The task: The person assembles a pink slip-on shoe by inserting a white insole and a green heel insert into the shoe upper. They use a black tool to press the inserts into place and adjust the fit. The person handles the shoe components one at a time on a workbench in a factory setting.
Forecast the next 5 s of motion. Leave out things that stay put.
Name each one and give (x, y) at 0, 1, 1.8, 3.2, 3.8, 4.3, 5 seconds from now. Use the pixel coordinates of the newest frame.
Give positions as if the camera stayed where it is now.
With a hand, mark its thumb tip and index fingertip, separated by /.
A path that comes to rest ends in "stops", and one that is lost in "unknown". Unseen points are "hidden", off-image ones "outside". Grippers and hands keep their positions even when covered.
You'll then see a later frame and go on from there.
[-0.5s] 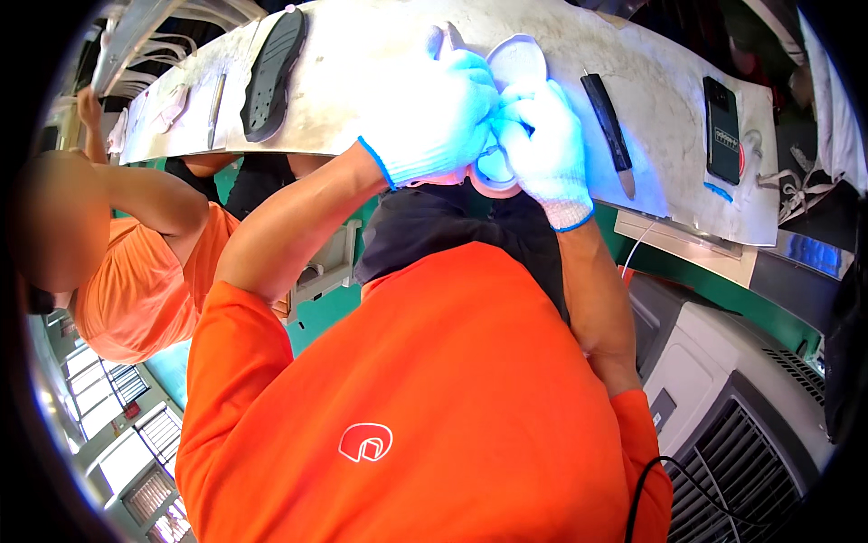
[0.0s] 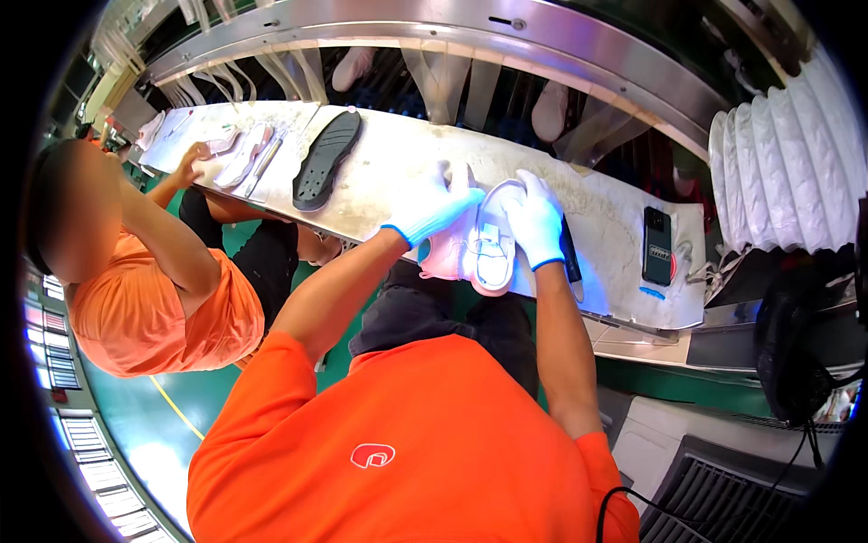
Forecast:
pink slip-on shoe: (446, 238) (485, 241) (495, 271) (491, 265) (487, 266) (489, 260) (468, 254)
pink slip-on shoe: (494, 238) (496, 296) (502, 308) (486, 308) (472, 310) (466, 300) (440, 287)
left hand: (468, 179)/(443, 160) (485, 252)/(475, 197) (486, 319)/(487, 297) (473, 319)/(480, 281) (466, 316)/(475, 289) (454, 330)/(470, 280) (445, 299)/(436, 260)
right hand: (512, 200)/(524, 175) (524, 292)/(527, 265) (508, 316)/(518, 292) (477, 325)/(533, 277) (449, 325)/(504, 271) (447, 314)/(497, 261) (423, 315)/(477, 270)

